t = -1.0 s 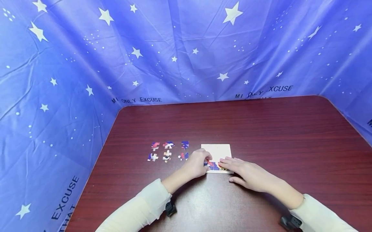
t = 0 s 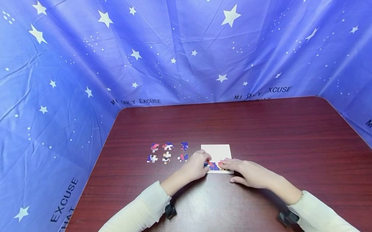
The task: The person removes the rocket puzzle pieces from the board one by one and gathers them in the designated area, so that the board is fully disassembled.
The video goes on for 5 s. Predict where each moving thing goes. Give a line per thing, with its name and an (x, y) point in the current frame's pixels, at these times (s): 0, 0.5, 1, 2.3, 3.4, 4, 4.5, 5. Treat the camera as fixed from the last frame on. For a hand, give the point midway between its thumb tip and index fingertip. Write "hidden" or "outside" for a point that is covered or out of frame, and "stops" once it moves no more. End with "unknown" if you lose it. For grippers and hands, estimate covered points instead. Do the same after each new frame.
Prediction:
teal and red puzzle piece: (208, 165) (208, 164) (208, 163) (209, 164) (189, 163) (176, 167) (159, 168) (148, 170)
left hand: (213, 165) (212, 165) (211, 163) (211, 163) (189, 162) (176, 165) (159, 166) (147, 169)

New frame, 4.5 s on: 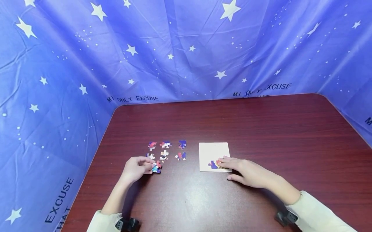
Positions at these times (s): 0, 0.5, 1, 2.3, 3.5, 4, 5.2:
teal and red puzzle piece: (156, 168) (145, 169) stops
left hand: (156, 166) (144, 168) (144, 169) (146, 163) (213, 164) stops

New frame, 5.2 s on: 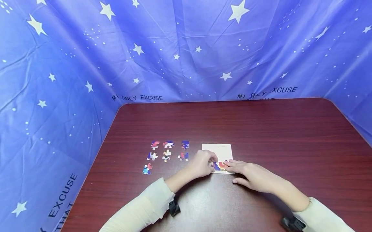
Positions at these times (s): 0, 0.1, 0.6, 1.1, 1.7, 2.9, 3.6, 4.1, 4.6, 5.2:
purple and orange puzzle piece: (218, 166) (218, 166) (219, 166) (217, 164) (202, 167) (169, 171) (165, 170) stops
left hand: (218, 167) (218, 167) (219, 164) (215, 163) (200, 165) (166, 171) (162, 169) (162, 169) (167, 162) (204, 159)

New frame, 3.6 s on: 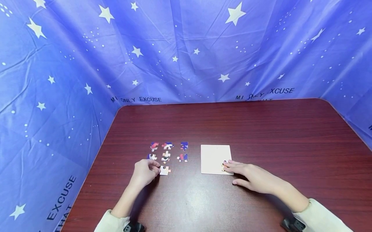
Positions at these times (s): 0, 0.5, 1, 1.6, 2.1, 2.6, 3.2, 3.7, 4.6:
left hand: (161, 171) (161, 170) (166, 163) (203, 160) (216, 168) (215, 169) (217, 169) (226, 168) (227, 168)

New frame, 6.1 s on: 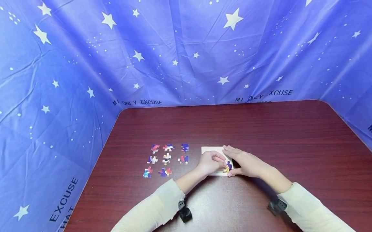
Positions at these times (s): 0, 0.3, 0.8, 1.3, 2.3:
yellow and purple puzzle piece: (227, 167) (225, 167) (212, 171) (194, 172) (183, 170)
left hand: (229, 164) (226, 164) (213, 168) (195, 169) (182, 167)

